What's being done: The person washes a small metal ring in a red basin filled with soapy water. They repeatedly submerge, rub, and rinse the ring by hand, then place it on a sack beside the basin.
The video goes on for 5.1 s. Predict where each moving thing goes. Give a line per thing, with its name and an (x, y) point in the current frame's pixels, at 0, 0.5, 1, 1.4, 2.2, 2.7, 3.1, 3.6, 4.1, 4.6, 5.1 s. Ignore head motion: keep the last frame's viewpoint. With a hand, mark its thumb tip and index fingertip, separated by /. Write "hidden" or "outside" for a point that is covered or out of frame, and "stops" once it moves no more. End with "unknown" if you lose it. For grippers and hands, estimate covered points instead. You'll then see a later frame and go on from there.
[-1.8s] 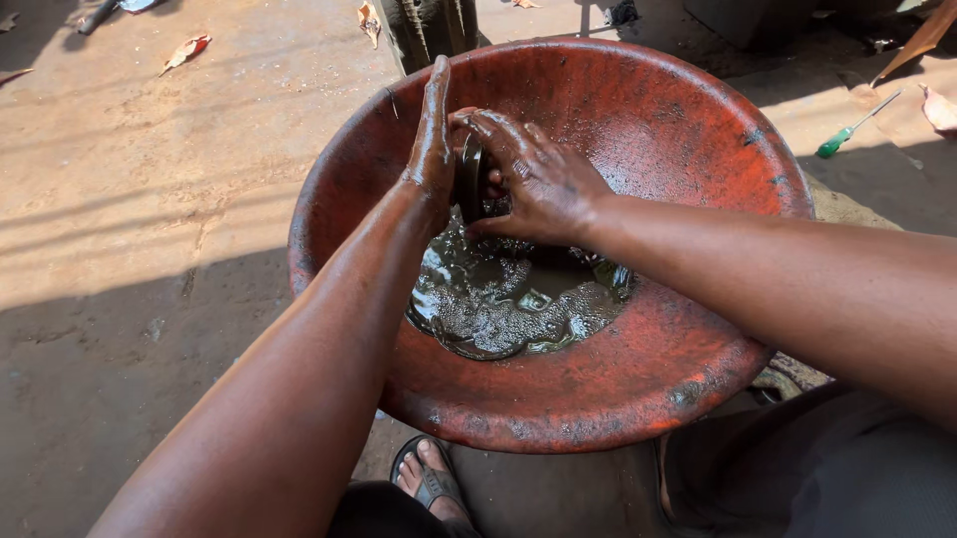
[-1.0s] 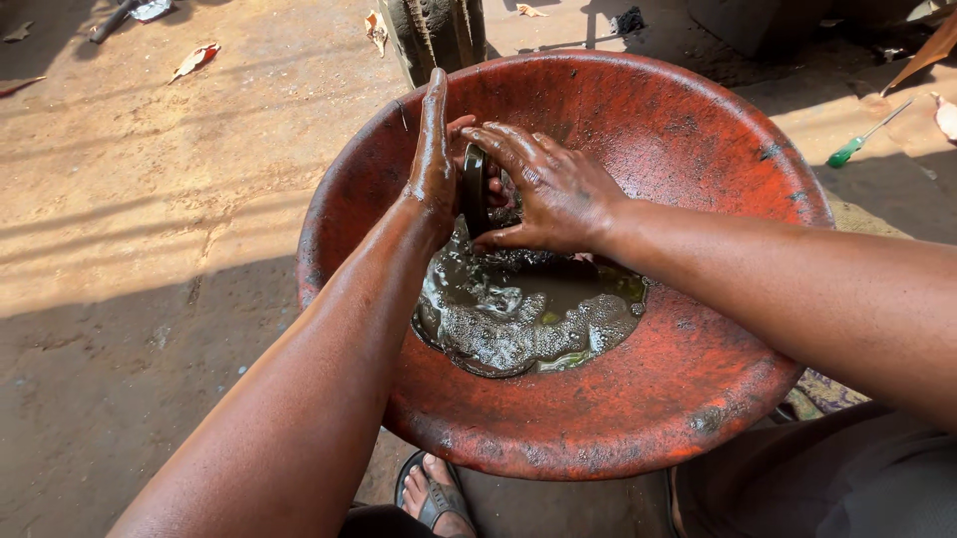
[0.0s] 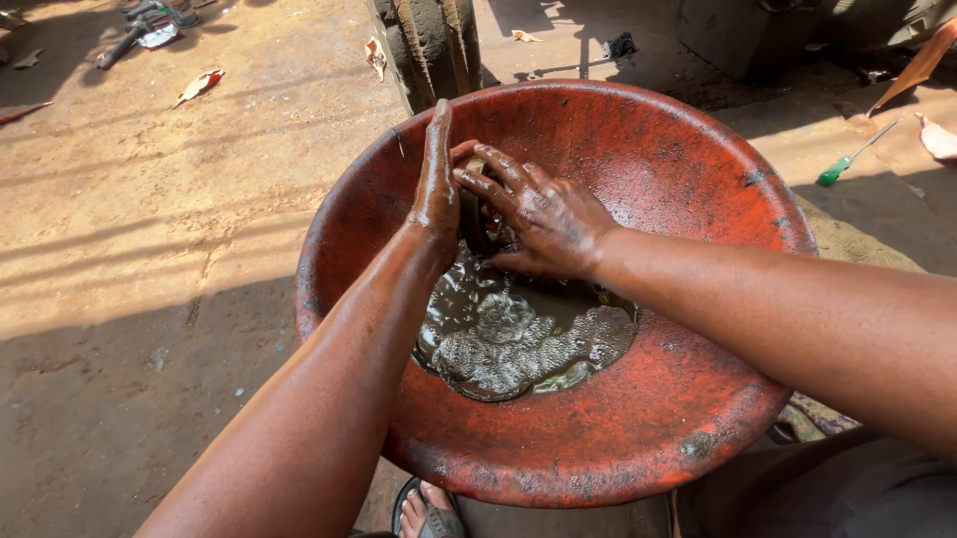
thick round metal bearing: (478, 212) (476, 202) (483, 224) (482, 217) (477, 211) (489, 225) (479, 213) (489, 209) (492, 211) (490, 201) (497, 202)
left hand: (441, 114)/(488, 146) (436, 109)/(479, 143) (445, 122)/(481, 157) (444, 111)/(497, 151) (442, 108)/(488, 149) (455, 114)/(495, 156) (442, 107)/(488, 144) (443, 105)/(488, 147) (451, 117)/(493, 155) (450, 109)/(494, 150) (519, 160)/(496, 175)
right hand: (491, 265)/(466, 167) (477, 253)/(488, 149) (485, 183)/(524, 154) (480, 259)/(479, 152) (482, 256)/(474, 158) (505, 145)/(530, 167) (483, 268)/(472, 154) (527, 146)/(548, 162) (545, 174)/(563, 161) (535, 186)/(554, 167) (564, 262)/(537, 247)

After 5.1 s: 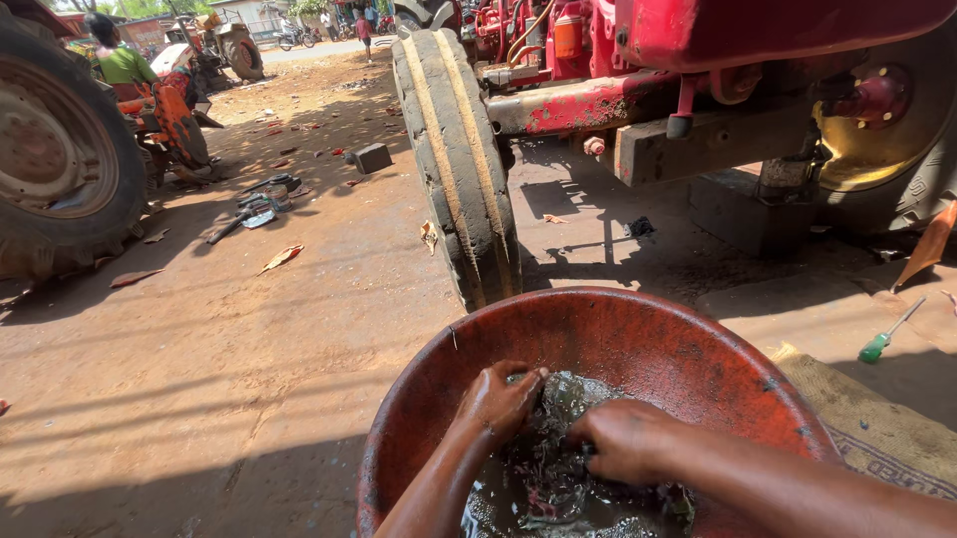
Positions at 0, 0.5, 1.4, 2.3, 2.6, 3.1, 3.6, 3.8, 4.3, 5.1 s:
thick round metal bearing: (526, 400) (552, 410) (494, 536) hidden hidden hidden hidden hidden hidden hidden
thin dark metal ring: hidden hidden hidden (567, 534) (534, 470) (538, 462) (550, 464) (547, 464) (558, 468) (560, 450)
left hand: (546, 367)/(525, 372) (558, 434)/(541, 419) outside (542, 502)/(524, 494) (517, 439)/(519, 448) (485, 428)/(474, 461) (534, 430)/(522, 417) (526, 413)/(517, 412) (501, 417)/(485, 419) (374, 355)/(337, 313)
right hand: (593, 467)/(566, 445) (615, 393)/(604, 376) (615, 424)/(610, 404) (567, 411)/(571, 402) (541, 425)/(536, 431) (551, 410)/(558, 419) (553, 409)/(558, 417) (556, 409)/(560, 417) (565, 413)/(567, 422) (568, 398)/(574, 408)

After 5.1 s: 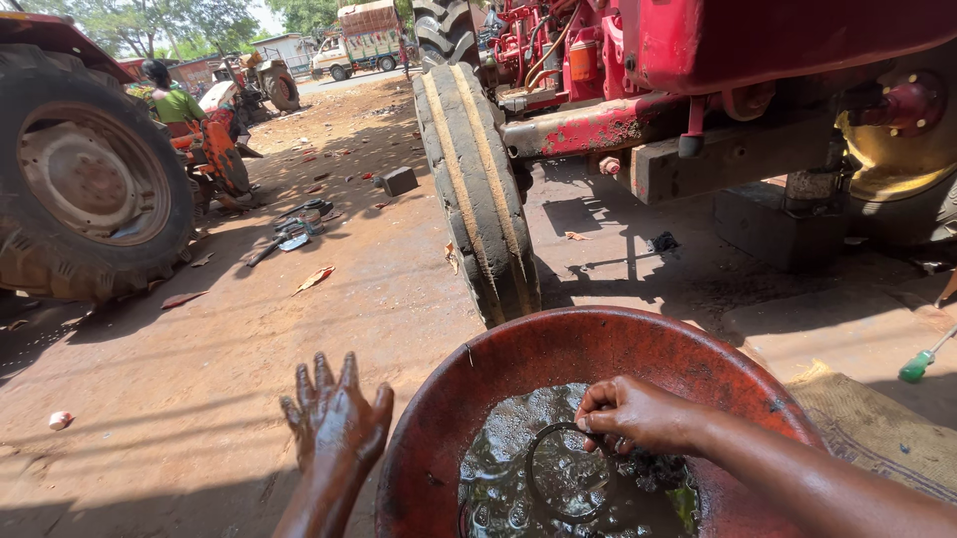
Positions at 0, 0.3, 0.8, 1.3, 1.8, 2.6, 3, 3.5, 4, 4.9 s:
thin dark metal ring: (570, 472) (558, 453) (558, 444) (562, 439) (539, 423) (547, 434) (550, 444) (541, 447) (542, 450) (517, 451)
left hand: (391, 377)/(357, 337) (527, 410)/(525, 439) (534, 400)/(522, 423) (526, 390)/(534, 421) (526, 382)/(541, 398) (537, 393)/(551, 407) (538, 401)/(544, 420) (536, 401)/(541, 419) (538, 409)/(542, 423) (501, 404)/(508, 433)
right hand: (578, 420)/(584, 430) (562, 398)/(566, 407) (557, 400)/(564, 406) (566, 397)/(569, 400) (563, 388)/(561, 393) (569, 390)/(566, 396) (569, 401)/(565, 406) (564, 404)/(560, 412) (564, 406)/(561, 415) (627, 481)/(610, 439)

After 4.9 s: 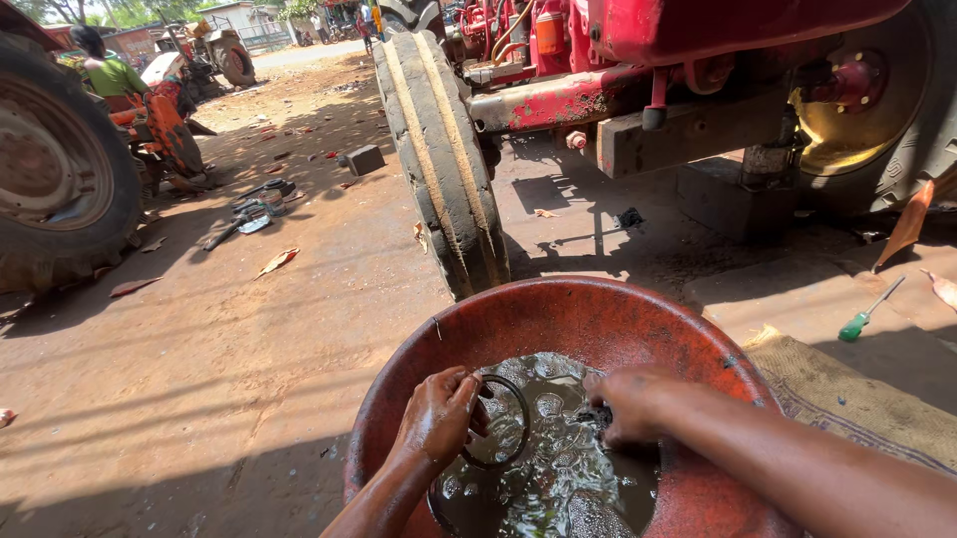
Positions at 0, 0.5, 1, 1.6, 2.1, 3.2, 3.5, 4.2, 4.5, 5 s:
thin dark metal ring: (490, 420) (500, 442) (488, 444) (493, 429) (515, 423) (519, 424) (505, 392) (489, 394) (480, 377) (501, 423)
dark wet rag: (600, 421) (518, 409) (511, 393) (522, 403) (548, 419) (544, 391) (542, 381) (529, 405) (528, 435) (549, 453)
left hand: (473, 375)/(481, 403) (495, 401)/(497, 417) (495, 400)/(494, 414) (490, 381)/(496, 396) (517, 391)/(518, 413) (502, 369)/(511, 397) (476, 355)/(488, 375) (468, 346)/(479, 368) (449, 339)/(468, 363) (472, 383)/(490, 395)
right hand: (597, 444)/(580, 406) (532, 398)/(523, 388) (513, 407)/(508, 364) (522, 395)/(520, 402) (542, 398)/(559, 408) (521, 383)/(530, 402) (537, 361)/(528, 382) (529, 365)/(525, 370) (520, 417)/(524, 423) (582, 503)/(574, 475)

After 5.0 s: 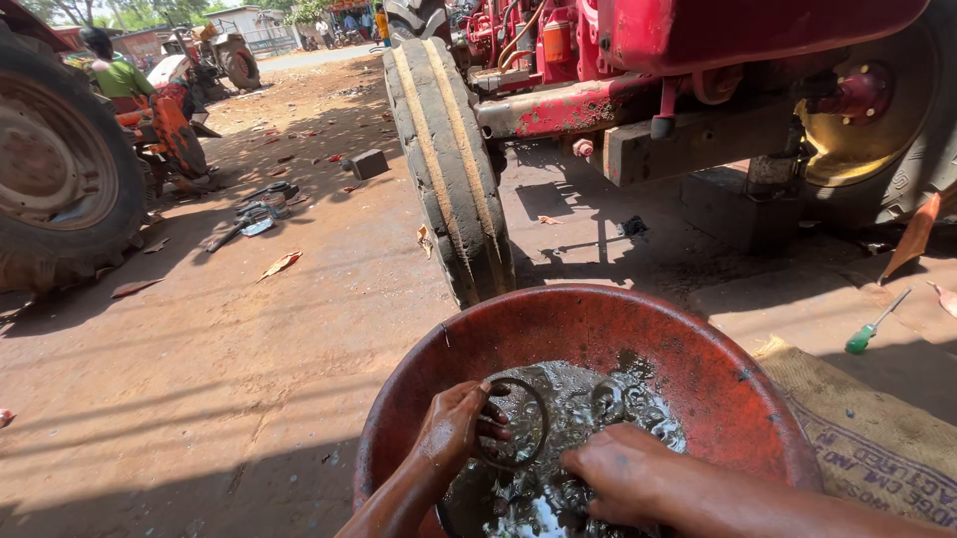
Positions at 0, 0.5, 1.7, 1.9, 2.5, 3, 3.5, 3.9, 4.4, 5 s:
thin dark metal ring: (510, 423) (512, 449) (511, 404) (541, 430) (511, 405) (493, 372) (488, 398) (508, 422) (543, 445) (540, 433)
dark wet rag: (557, 452) (582, 475) (544, 411) (559, 396) (548, 410) (537, 395) (572, 383) (612, 476) (593, 480) (558, 401)
left hand: (482, 382)/(499, 395) (502, 407)/(510, 424) (478, 364)/(492, 380) (511, 378)/(520, 402) (480, 353)/(494, 387) (462, 334)/(479, 356) (473, 353)/(478, 381) (487, 398)/(507, 400) (528, 419)/(517, 436) (534, 387)/(537, 394)
right hand: (593, 506)/(584, 477) (599, 494)/(569, 474) (539, 377)/(532, 377) (542, 370)/(540, 366) (529, 379)/(526, 390) (538, 363)/(545, 364) (562, 362)/(570, 369) (603, 462)/(616, 450) (620, 479)/(596, 459) (554, 395)/(549, 373)

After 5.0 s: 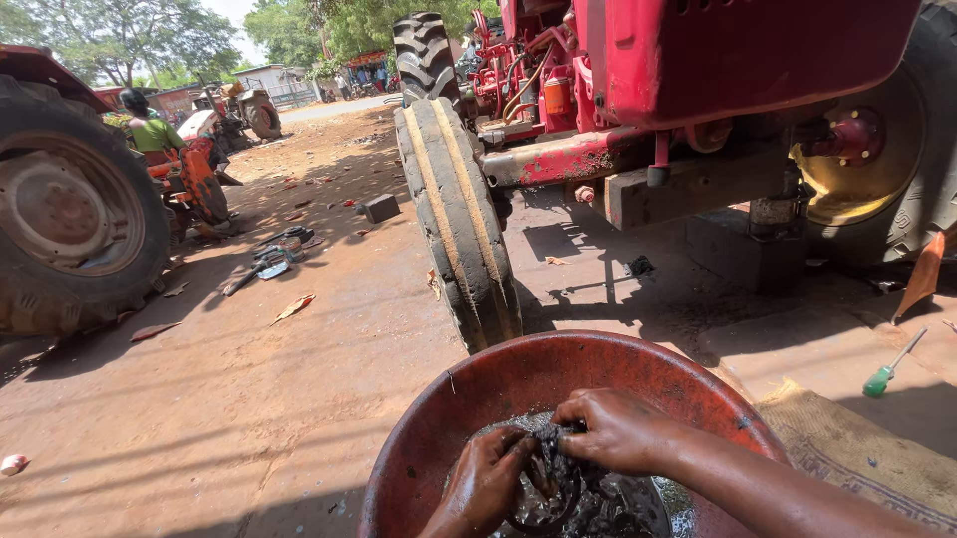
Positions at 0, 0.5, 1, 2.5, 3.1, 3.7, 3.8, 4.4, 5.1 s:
thin dark metal ring: (541, 486) (519, 447) (527, 410) hidden (571, 529) (542, 486) (544, 479) (496, 447) (550, 454)
dark wet rag: (559, 451) (553, 436) (562, 409) outside (583, 483) (551, 431) (533, 431) (602, 383) (578, 396)
left hand: (534, 437)/(538, 444) (499, 400)/(511, 410) (483, 392)/(491, 436) outside outside (521, 447)/(518, 461) (517, 434)/(525, 440) (476, 408)/(478, 424) (538, 416)/(533, 429)
right hand: (555, 445)/(550, 422) (535, 418)/(546, 388) (549, 394)/(546, 384) (615, 524)/(619, 493) (615, 492)/(604, 463) (551, 410)/(551, 415) (522, 436)/(524, 415) (593, 340)/(585, 366) (546, 346)/(555, 379)

